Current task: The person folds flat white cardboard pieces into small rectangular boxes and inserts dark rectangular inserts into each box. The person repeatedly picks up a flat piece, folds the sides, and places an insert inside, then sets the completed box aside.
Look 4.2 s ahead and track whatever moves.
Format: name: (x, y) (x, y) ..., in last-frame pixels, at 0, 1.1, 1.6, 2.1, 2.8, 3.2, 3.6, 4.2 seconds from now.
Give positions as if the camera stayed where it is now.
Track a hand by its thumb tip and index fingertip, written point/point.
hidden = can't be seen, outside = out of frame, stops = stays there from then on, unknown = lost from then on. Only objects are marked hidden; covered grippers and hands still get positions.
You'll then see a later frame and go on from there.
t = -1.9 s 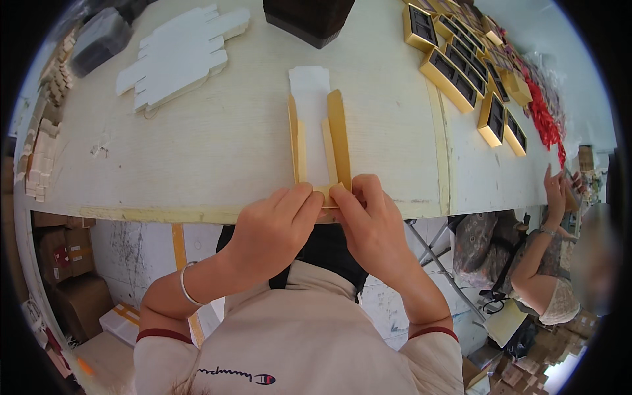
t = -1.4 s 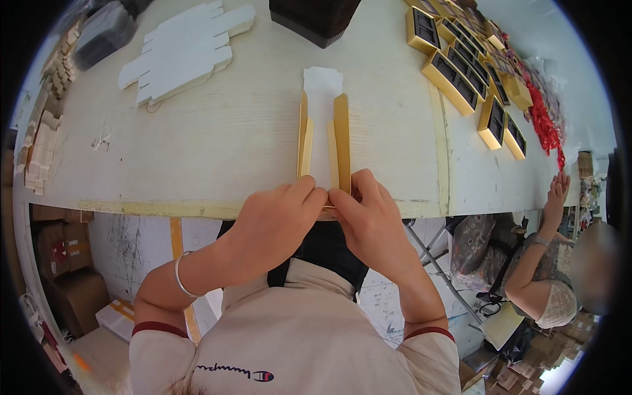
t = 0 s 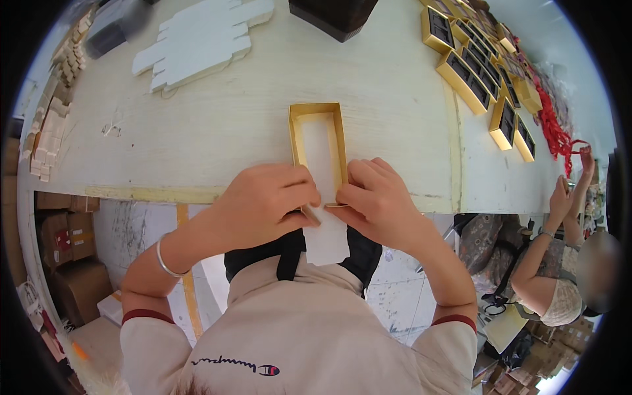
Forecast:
gold and white cardboard box: (319, 158) (314, 152) (318, 147) (320, 144) (298, 154) (332, 179) (329, 191) (325, 162)
left hand: (305, 216)/(311, 202) (316, 210)/(319, 184) (312, 206)/(314, 184) (305, 212)/(310, 197) (282, 182)/(301, 122) (287, 185)/(285, 154) (286, 176)/(281, 154) (292, 196)/(300, 113)
right hand: (338, 212)/(342, 202) (336, 199)/(339, 197) (330, 195)/(336, 175) (343, 206)/(338, 203) (302, 136)/(286, 107) (283, 137)/(264, 118) (282, 142)/(262, 122) outside

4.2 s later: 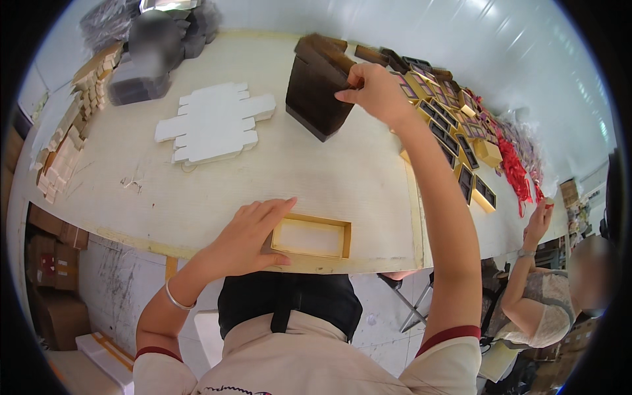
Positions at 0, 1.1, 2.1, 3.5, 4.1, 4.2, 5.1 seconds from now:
gold and white cardboard box: (311, 237) (312, 261) (314, 264) (414, 193) stops
dark brown plastic insert: (331, 59) (313, 244) (315, 242) (420, 187) stops
gold and white cardboard box: (214, 121) (214, 121) (214, 121) (294, 236) (296, 231) (295, 231) (324, 229)
left hand: (285, 263)/(293, 199) (287, 264)/(305, 217) (291, 276)/(316, 236) (276, 285)/(283, 279) (277, 265)/(281, 258) (283, 258)/(286, 254) (311, 279)/(312, 257)
right hand: (341, 93)/(351, 92) (335, 259)/(333, 235) (332, 276)/(329, 241) (320, 289)/(322, 273) (316, 272)/(311, 267) (317, 264)/(307, 248) (339, 302)/(331, 276)

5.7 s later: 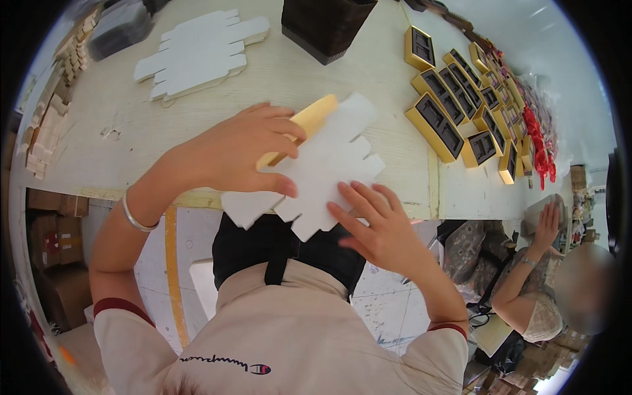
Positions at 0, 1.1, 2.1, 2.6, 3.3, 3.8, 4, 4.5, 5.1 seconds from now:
gold and white cardboard box: (311, 168) (310, 179) (309, 168) (307, 166) (309, 164) (307, 149) (308, 149) (313, 149) (328, 152)
left hand: (281, 205)/(287, 153) (292, 224)/(299, 209) (271, 222)/(294, 212) (290, 214)/(290, 206) (301, 212)/(297, 209) (305, 203)/(305, 194) (304, 197)/(303, 188) (283, 216)/(288, 211) (290, 203)/(295, 186)
right hand: (346, 239)/(333, 207) (327, 224)/(326, 210) (311, 220)/(316, 209) (310, 215)/(321, 204) (334, 232)/(314, 213) (313, 202)/(321, 188) (313, 211)/(317, 196) (322, 217)/(318, 212) (304, 215)/(302, 196)

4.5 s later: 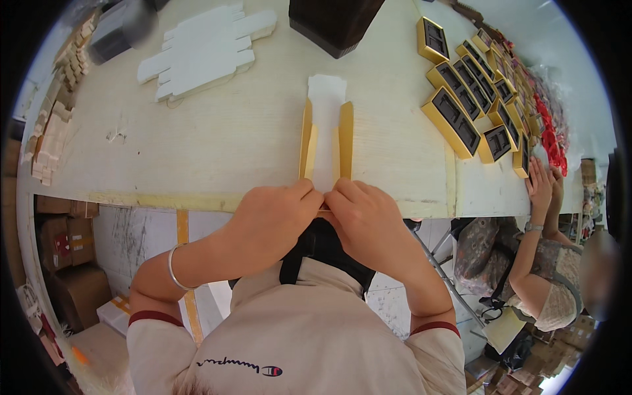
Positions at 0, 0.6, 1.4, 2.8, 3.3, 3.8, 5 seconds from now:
gold and white cardboard box: (327, 146) (343, 150) (324, 170) (320, 160) (316, 156) (319, 147) (316, 156)
left hand: (297, 215)/(302, 211) (304, 203)/(309, 185) (309, 232)/(320, 212) (326, 216)/(331, 201) (316, 201)/(317, 164) (303, 204)/(305, 202) (301, 117)/(305, 113)
right hand: (337, 216)/(333, 211) (319, 215)/(317, 195) (348, 224)/(343, 192) (358, 227)/(338, 208) (332, 200)/(334, 172) (331, 205)/(332, 199) (339, 205)/(335, 195)

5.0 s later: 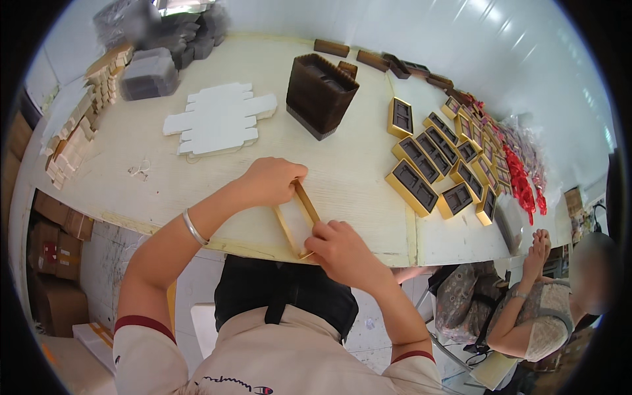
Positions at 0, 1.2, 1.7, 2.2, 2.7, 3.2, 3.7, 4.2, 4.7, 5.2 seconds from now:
gold and white cardboard box: (297, 217) (321, 228) (321, 228) (321, 228) (315, 228) (398, 189) (403, 185) stops
dark brown plastic insert: (324, 75) (349, 208) (320, 207) (318, 210) (315, 212) (402, 184) (407, 180) stops
gold and white cardboard box blank: (219, 118) (219, 118) (219, 118) (219, 118) (219, 118) (219, 118) (219, 118) (218, 117) (176, 69) (306, 208)
left hand: (288, 186)/(292, 184) (293, 254)/(289, 163) (294, 227)/(301, 195) (291, 225)/(313, 196) (292, 250)/(312, 210) (236, 213)/(235, 187) (234, 193)/(226, 166) (198, 161)/(200, 142) (134, 105)/(134, 98) (279, 263)/(283, 256)
right hand: (315, 257)/(311, 249) (376, 195)/(354, 180) (354, 219)/(346, 192) (347, 221)/(339, 203) (337, 243)/(340, 213) (394, 205)/(411, 198) outside (484, 349)/(464, 355) (383, 240)/(363, 256) (319, 269)/(324, 257)

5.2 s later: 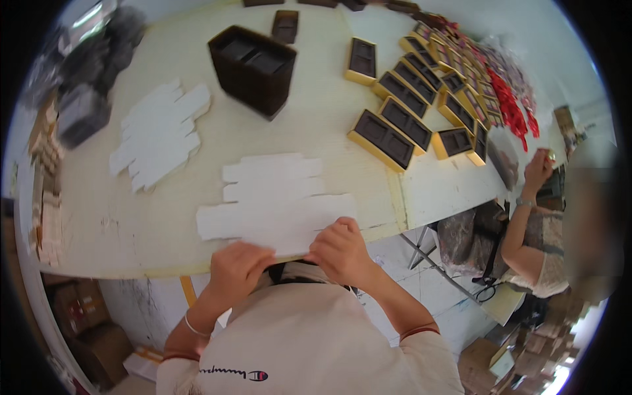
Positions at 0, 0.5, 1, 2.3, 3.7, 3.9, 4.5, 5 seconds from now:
gold and white cardboard box blank: (276, 202) (267, 219) (267, 206) (289, 226) (280, 203) (276, 196) (275, 193) (267, 182)
left hand: (268, 261)/(270, 255) (273, 274)/(272, 254) (274, 244)/(267, 230) (265, 225)/(275, 220) (269, 247)/(271, 232) (283, 239)/(282, 233) (284, 239)/(284, 233) (275, 228)/(276, 207)
right hand: (309, 256)/(309, 245) (304, 263)/(298, 249) (297, 241)/(291, 229) (293, 258)/(287, 245) (296, 243)/(300, 231) (292, 235)/(294, 229) (310, 248)/(290, 236) (290, 234)/(285, 214)

